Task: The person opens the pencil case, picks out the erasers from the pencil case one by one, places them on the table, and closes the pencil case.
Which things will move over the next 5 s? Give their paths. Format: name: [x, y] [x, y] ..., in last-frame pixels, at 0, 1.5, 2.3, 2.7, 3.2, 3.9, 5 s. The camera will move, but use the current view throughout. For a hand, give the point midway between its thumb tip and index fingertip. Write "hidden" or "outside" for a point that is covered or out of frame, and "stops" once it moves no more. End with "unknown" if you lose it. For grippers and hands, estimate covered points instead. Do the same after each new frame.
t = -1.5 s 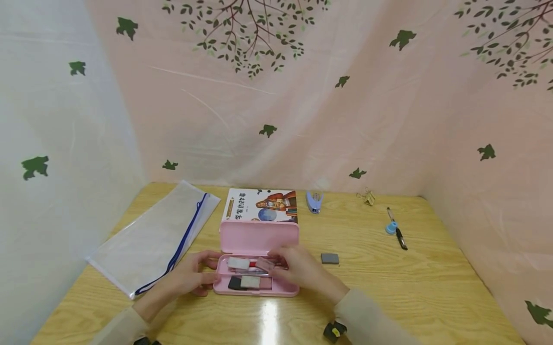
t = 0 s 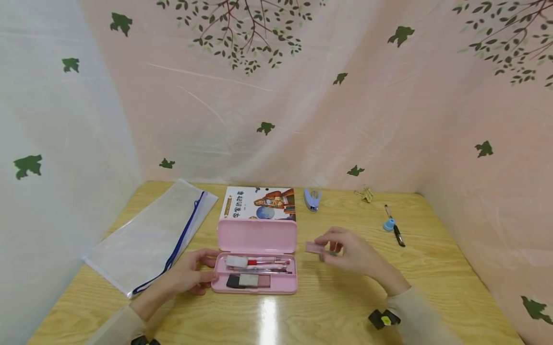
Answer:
dusty pink eraser: [314, 248] [351, 254] stops
white eraser: [237, 261] [237, 261] [237, 261] [237, 261] [236, 262] [236, 262] [325, 251]
right hand: [319, 250] [356, 251] [275, 256] [244, 260] [240, 264] [240, 264] [330, 253]

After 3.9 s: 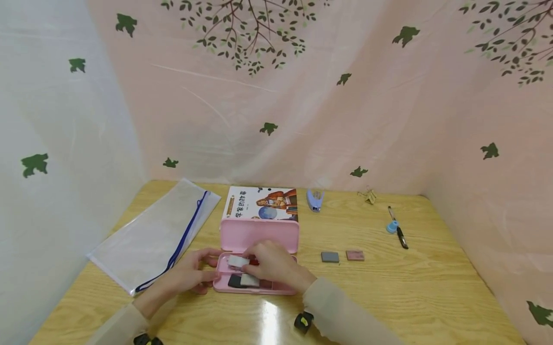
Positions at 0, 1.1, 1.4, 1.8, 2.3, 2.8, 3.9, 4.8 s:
white eraser: [239, 262] [327, 252] [369, 253] [375, 257] [378, 258] hidden [379, 258] [379, 258]
right hand: [242, 264] [332, 255] [375, 252] [381, 260] [383, 255] [337, 253] [257, 281] [255, 283]

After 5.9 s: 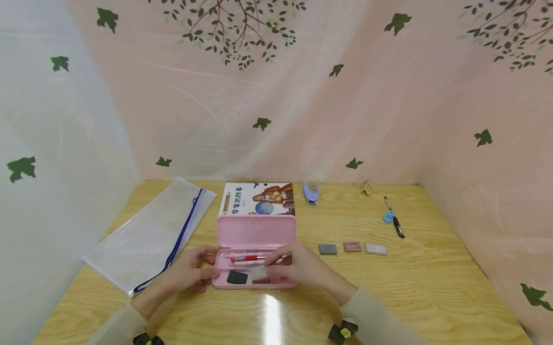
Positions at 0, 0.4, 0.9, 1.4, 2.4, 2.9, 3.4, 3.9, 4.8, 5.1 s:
light gray eraser: [259, 273] [305, 266] [329, 274] stops
right hand: [267, 268] [313, 263] [335, 267] [337, 268] [307, 267] [268, 282] [253, 282] [260, 274] [258, 281] [255, 279]

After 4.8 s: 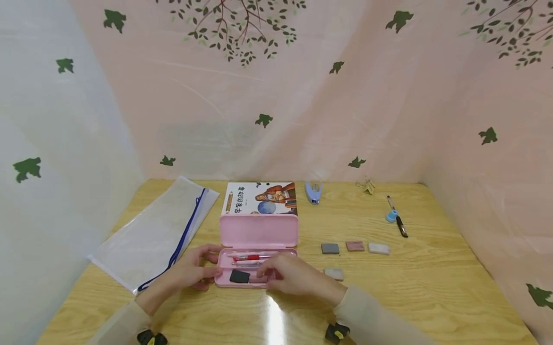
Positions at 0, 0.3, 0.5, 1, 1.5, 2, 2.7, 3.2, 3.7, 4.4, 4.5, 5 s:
pink eraser: [258, 277] [257, 277] [257, 278] [279, 272] [339, 267] [364, 276] stops
right hand: [261, 282] [258, 280] [259, 277] [285, 267] [348, 262] [371, 269] [369, 269] [371, 267] [362, 252] [280, 261] [271, 266] [251, 276]

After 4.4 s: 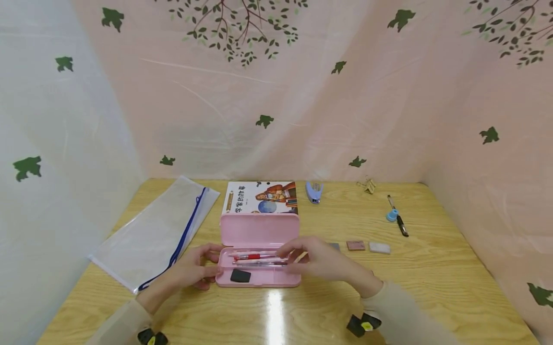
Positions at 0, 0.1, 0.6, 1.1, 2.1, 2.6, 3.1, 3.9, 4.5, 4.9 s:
black eraser: [240, 276] [240, 276] [240, 276] [239, 276] [245, 273] [336, 260] [394, 273] stops
left hand: [226, 259] [226, 259] [226, 260] [226, 260] [225, 260] [226, 259] [226, 259] [226, 259] [225, 258] [218, 243]
right hand: [282, 262] [273, 267] [253, 277] [246, 277] [252, 272] [344, 256] [400, 269] [396, 265] [396, 251] [351, 221]

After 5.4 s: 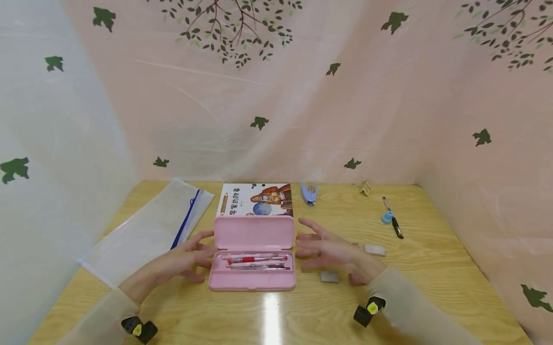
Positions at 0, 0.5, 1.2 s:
left hand: [218, 241] [213, 233] [217, 261]
right hand: [301, 231] [296, 235] [290, 260]

